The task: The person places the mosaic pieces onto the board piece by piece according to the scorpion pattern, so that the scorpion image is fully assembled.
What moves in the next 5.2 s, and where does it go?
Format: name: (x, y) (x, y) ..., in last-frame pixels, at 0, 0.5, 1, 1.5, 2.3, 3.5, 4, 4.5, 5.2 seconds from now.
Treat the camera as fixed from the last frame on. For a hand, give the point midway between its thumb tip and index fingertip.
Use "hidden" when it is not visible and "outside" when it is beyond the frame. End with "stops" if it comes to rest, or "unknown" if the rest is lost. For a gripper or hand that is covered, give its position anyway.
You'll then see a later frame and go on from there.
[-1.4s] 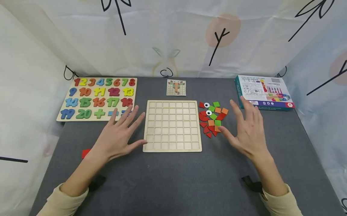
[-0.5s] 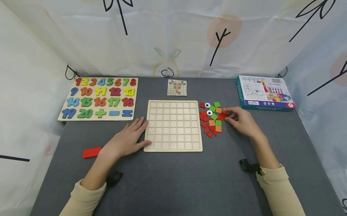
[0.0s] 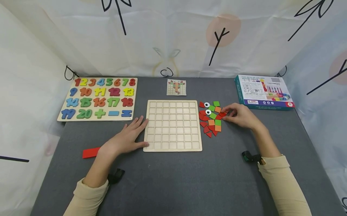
red quarter-circle mosaic piece: (223, 115) (223, 114) (225, 114) (214, 113) (201, 109) (193, 108) stops
right hand: (223, 116) (223, 116) (224, 116) (212, 115) (199, 111) (191, 110) (193, 109) (199, 107) (214, 103)

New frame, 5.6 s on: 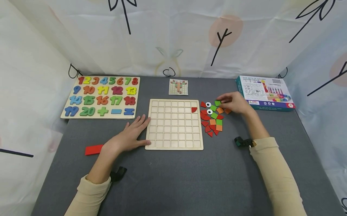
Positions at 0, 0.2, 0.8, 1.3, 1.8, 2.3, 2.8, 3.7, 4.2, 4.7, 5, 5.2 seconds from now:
green square mosaic piece: (218, 103) (218, 103) (214, 102) (199, 106) (190, 110) stops
red quarter-circle mosaic piece: (203, 104) (203, 104) (203, 104) hidden hidden hidden hidden (203, 103) (204, 101) (196, 101) (193, 103) (190, 103)
right hand: (218, 103) (218, 103) (214, 103) (199, 107) (189, 111) (187, 111) (197, 105) (202, 105) (201, 103) (194, 103) (190, 105) (188, 104)

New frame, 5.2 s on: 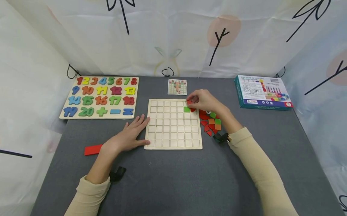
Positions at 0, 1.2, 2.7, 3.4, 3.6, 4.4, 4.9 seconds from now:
round white eye mosaic piece: (208, 112) (208, 112) (208, 111) (208, 109) (206, 107) (189, 103) (181, 102)
right hand: (187, 104) (185, 103) (207, 111) (208, 110) (206, 109) (188, 104) (180, 104)

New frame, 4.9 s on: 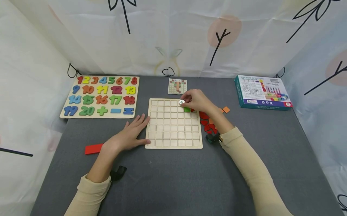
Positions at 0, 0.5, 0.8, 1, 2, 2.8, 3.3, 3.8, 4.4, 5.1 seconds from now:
red quarter-circle mosaic piece: (203, 111) (203, 111) (203, 111) (203, 111) (203, 111) (203, 111) (204, 109) (202, 107) (190, 107) (182, 108)
right hand: (180, 103) (178, 104) (179, 104) (181, 103) (212, 102) (205, 111) (205, 111) (202, 109) (190, 107) (180, 106)

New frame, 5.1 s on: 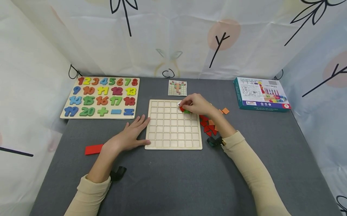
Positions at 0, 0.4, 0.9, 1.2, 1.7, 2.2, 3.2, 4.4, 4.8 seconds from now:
orange square mosaic piece: (221, 112) (221, 112) (221, 112) (221, 112) (220, 112) (220, 112) (220, 111) (194, 108) (179, 110)
right hand: (180, 107) (178, 109) (178, 110) (181, 109) (201, 110) (219, 111) (219, 112) (194, 110) (178, 111)

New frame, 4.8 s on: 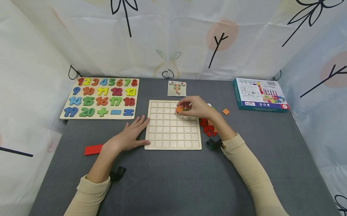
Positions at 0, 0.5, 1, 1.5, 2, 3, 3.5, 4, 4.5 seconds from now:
red quarter-circle mosaic piece: (219, 119) (219, 119) (219, 119) hidden hidden (218, 119) (218, 119) (220, 116) (209, 114)
right hand: (178, 111) (172, 111) (172, 110) (180, 111) (199, 113) (219, 119) (219, 120) (221, 118) (209, 115)

